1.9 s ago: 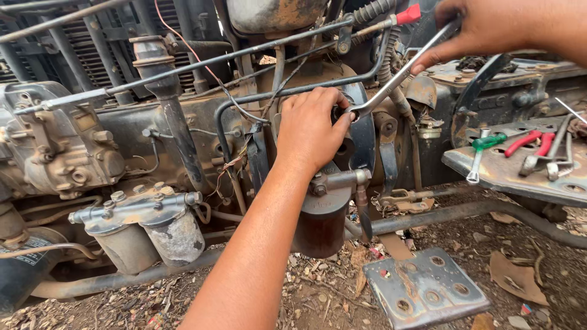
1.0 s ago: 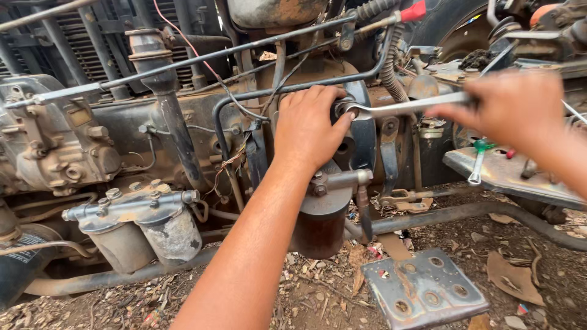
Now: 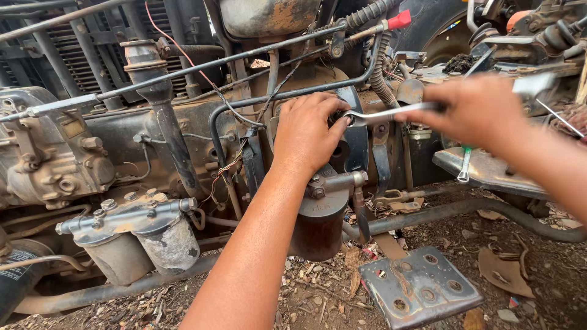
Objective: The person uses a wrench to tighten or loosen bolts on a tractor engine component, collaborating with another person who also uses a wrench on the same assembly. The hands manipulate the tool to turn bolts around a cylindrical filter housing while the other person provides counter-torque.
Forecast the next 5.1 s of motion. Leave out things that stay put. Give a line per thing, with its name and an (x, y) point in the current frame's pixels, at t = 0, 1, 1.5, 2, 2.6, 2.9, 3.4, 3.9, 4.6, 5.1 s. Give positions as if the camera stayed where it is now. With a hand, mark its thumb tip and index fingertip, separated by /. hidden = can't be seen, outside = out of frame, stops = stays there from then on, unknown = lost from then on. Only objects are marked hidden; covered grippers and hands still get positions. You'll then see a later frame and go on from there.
long silver combination wrench: (431, 105) (411, 66) (431, 82) (389, 166) (406, 136) (432, 85) (416, 73) (418, 77) (420, 103) (429, 99)
left hand: (348, 122)/(345, 109) (346, 120)/(328, 109) (345, 118)/(327, 106) (345, 119)/(328, 106) (348, 120)/(342, 111) (353, 120)/(342, 111) (349, 117)/(339, 107) (349, 121)/(336, 111) (349, 119)/(336, 108) (350, 116)/(330, 100)
right hand: (407, 124)/(435, 110) (437, 70)/(456, 39) (442, 105)/(496, 71) (399, 190)/(417, 210) (398, 130)/(421, 146) (417, 102)/(446, 73) (399, 97)/(430, 62) (403, 103)/(437, 67) (398, 120)/(428, 101) (411, 116)/(446, 99)

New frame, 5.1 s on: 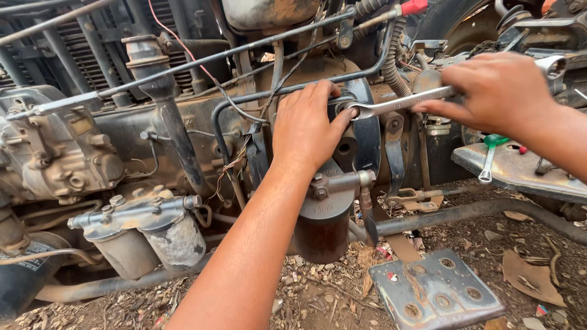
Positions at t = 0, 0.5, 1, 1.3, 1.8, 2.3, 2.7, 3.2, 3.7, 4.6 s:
long silver combination wrench: (440, 93) (444, 106) (391, 157) (443, 109) (436, 47) (443, 62) (414, 159) (410, 150) (443, 73) (448, 98)
left hand: (353, 112)/(332, 95) (349, 114)/(336, 96) (352, 112)/(338, 96) (349, 118)/(345, 105) (349, 116)/(335, 100) (349, 117)/(334, 98) (352, 111)/(337, 96) (355, 113)/(339, 97) (351, 115)/(345, 94) (352, 113)/(340, 94)
right hand: (420, 111)/(459, 93) (420, 125)/(467, 117) (403, 161)/(411, 189) (425, 123)/(466, 125) (425, 75)/(469, 37) (451, 72)/(493, 31) (411, 173)/(440, 190) (408, 145)/(416, 170) (422, 96)/(457, 66) (436, 118)/(481, 99)

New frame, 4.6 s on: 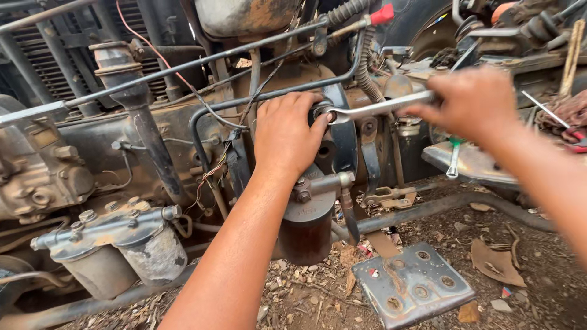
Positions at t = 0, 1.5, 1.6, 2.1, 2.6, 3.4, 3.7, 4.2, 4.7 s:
long silver combination wrench: (415, 98) (418, 65) (417, 62) (420, 68) (426, 107) (402, 136) (402, 135) (393, 119) (370, 105)
left hand: (328, 116)/(316, 97) (326, 115)/(319, 95) (326, 112)/(318, 93) (327, 114)/(319, 95) (330, 115)/(321, 97) (324, 140)/(302, 113) (339, 221)/(292, 163) (335, 212)/(291, 167) (262, 128)/(262, 119)
right hand: (405, 117)/(443, 98) (412, 90)/(444, 51) (416, 89)/(453, 55) (417, 89)/(458, 60) (410, 123)/(454, 114) (395, 145)/(433, 154) (395, 142)/(425, 139) (401, 128)/(415, 131) (356, 119)/(387, 98)

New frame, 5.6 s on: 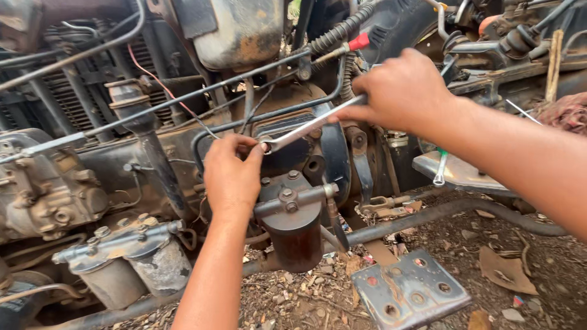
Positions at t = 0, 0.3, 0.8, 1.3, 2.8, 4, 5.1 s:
long silver combination wrench: (344, 109) (332, 115) (334, 120) (341, 120) (345, 133) (359, 144) (382, 114)
left hand: (263, 148)/(252, 149) (264, 147)/(248, 160) (267, 151)/(247, 163) (267, 147)/(246, 144) (267, 150)/(246, 145) (313, 128)/(296, 119) (317, 134)/(304, 120)
right hand: (335, 126)/(370, 97) (332, 113)/(363, 97) (334, 116)/(383, 122) (346, 100)/(390, 115) (351, 144)/(397, 139) (320, 157)/(339, 140) (357, 129)/(388, 113)

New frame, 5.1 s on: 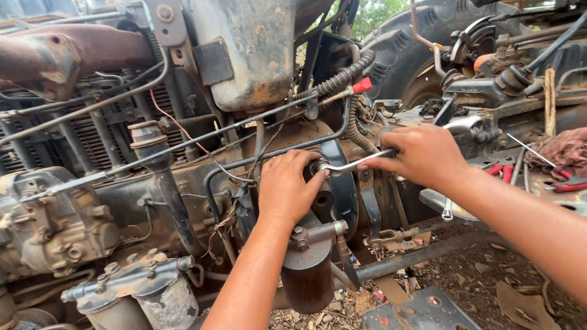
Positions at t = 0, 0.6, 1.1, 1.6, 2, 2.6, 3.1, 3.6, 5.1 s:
long silver combination wrench: (390, 152) (403, 150) (404, 153) (403, 154) (408, 150) (400, 155) (398, 163) (397, 154) (380, 189)
right hand: (367, 167)/(396, 151) (389, 51)/(397, 61) (383, 76)/(400, 92) (391, 96)/(418, 126) (400, 140)/(435, 164) (394, 167)/(433, 156) (392, 175)/(435, 171) (379, 172)/(405, 150) (354, 192)/(373, 193)

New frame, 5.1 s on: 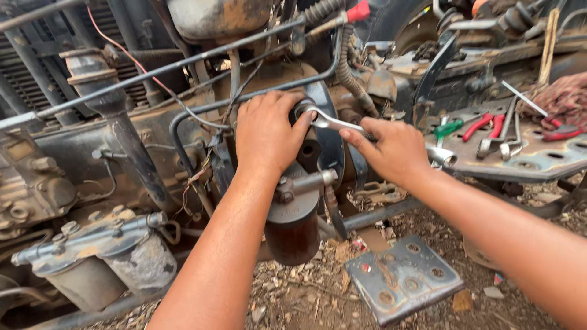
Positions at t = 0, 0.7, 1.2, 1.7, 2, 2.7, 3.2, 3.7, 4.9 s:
long silver combination wrench: (371, 134) (383, 135) (383, 136) (383, 135) (387, 141) (381, 135) (374, 132) (375, 130) (395, 100)
right hand: (345, 137)/(363, 139) (390, 120)/(396, 165) (444, 29)/(420, 91) (446, 29)/(422, 94) (408, 111)/(400, 165) (430, 62)/(396, 115) (367, 124)/(376, 146) (364, 125)/(369, 134) (389, 117)/(429, 103)

